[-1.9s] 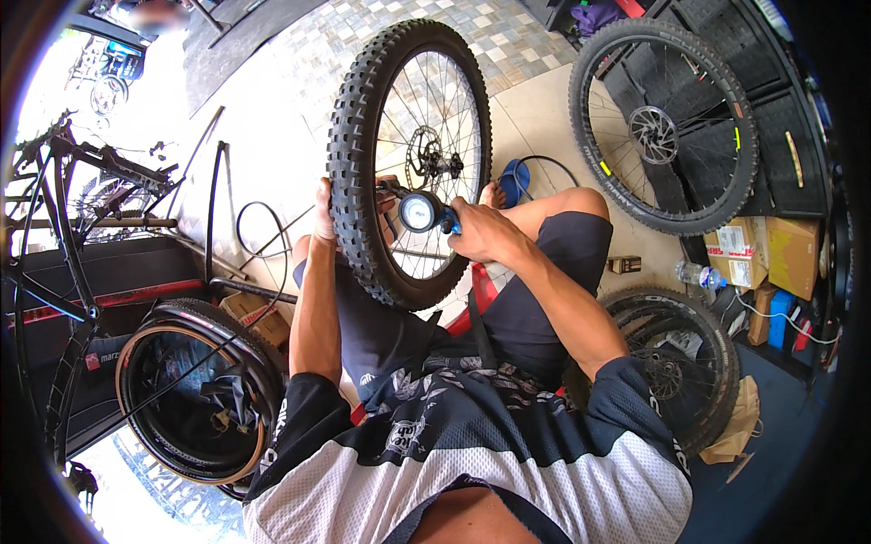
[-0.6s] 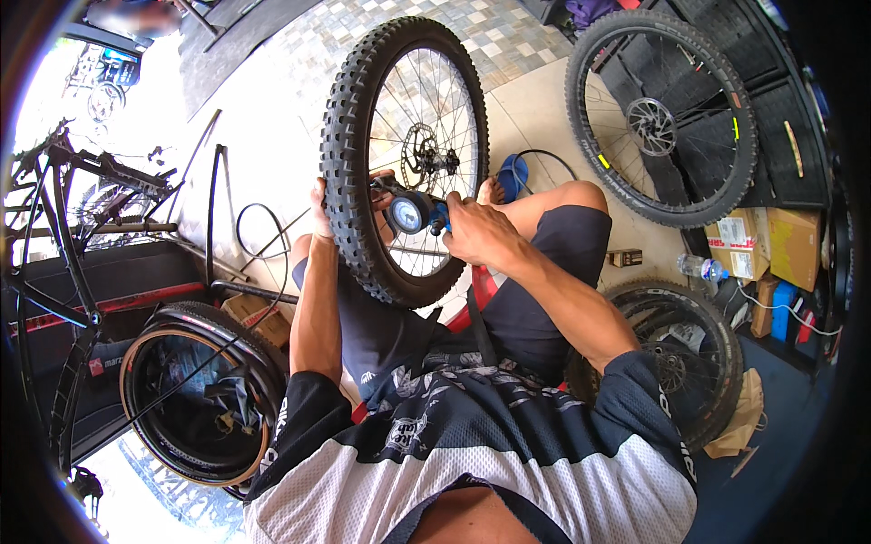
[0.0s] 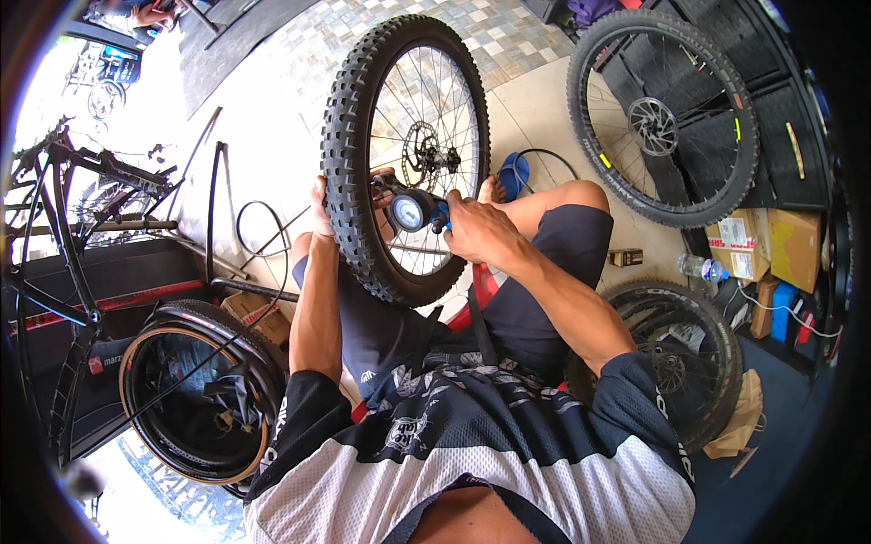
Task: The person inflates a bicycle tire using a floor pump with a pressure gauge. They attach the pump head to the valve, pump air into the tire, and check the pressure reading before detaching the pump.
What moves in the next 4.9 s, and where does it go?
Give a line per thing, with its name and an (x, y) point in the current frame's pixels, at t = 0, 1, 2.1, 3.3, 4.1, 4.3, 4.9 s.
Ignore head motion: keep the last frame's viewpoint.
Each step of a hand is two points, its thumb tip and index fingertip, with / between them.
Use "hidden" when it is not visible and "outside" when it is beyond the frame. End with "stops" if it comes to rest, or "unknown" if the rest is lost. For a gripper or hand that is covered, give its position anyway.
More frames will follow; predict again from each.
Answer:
pump head with pressure gauge: (410, 211) (409, 210) (409, 209) (527, 182) (519, 181) (519, 181) (512, 187)
left hand: (307, 181)/(370, 155) (305, 180)/(365, 153) (306, 181)/(367, 154) (363, 186)/(373, 185) (360, 194)/(366, 184) (368, 191)/(377, 184) (373, 181)/(374, 196)
right hand: (455, 230)/(461, 203) (457, 227)/(460, 199) (451, 229)/(460, 205) (531, 216)/(543, 200) (528, 218)/(536, 199) stops

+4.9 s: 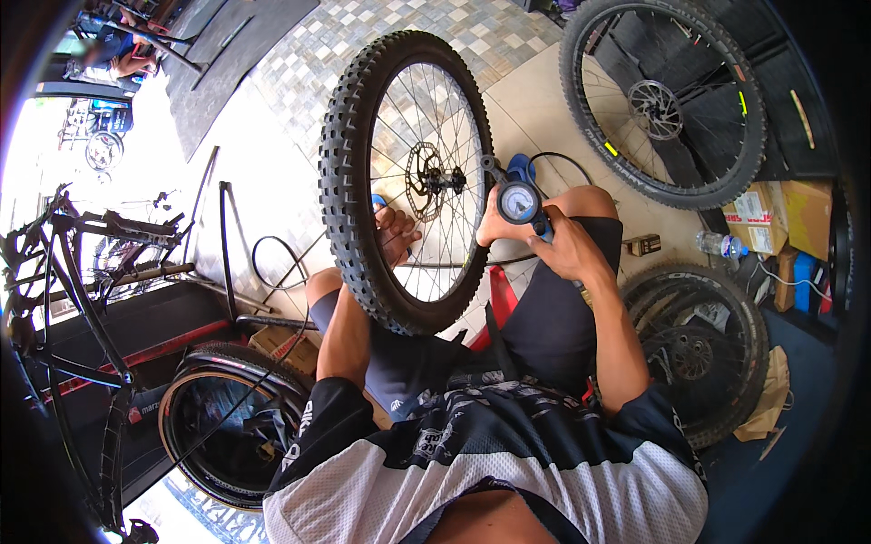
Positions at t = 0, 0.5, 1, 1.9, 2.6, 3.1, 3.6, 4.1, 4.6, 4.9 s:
knobby-tired bicycle wheel: (410, 181) (428, 180) (467, 178) (408, 183) stops
pump head with pressure gauge: (517, 203) (526, 205) (531, 204) (542, 279) (528, 310) (509, 307) (517, 311) (528, 307) (539, 292) (540, 293)
small metal valve adapter: hidden hidden hidden hidden hidden hidden hidden (485, 229) (539, 240) (524, 248)
left hand: (375, 217)/(379, 232) (403, 238)/(421, 232) (431, 240)/(459, 214) (298, 215)/(301, 206) (446, 222)/(484, 231) (444, 223)/(477, 237) (455, 221)/(496, 236) (456, 219)/(505, 224) (445, 218)/(510, 233) (443, 221)/(507, 238)
right hand: (533, 238)/(543, 214) (537, 239)/(548, 218) (540, 238)/(551, 220) (543, 302)/(541, 270) (521, 332)/(521, 292) (542, 315)/(523, 275) (483, 248)/(480, 231) (494, 228)/(493, 219) (540, 246)/(538, 230) (532, 252)/(533, 238)

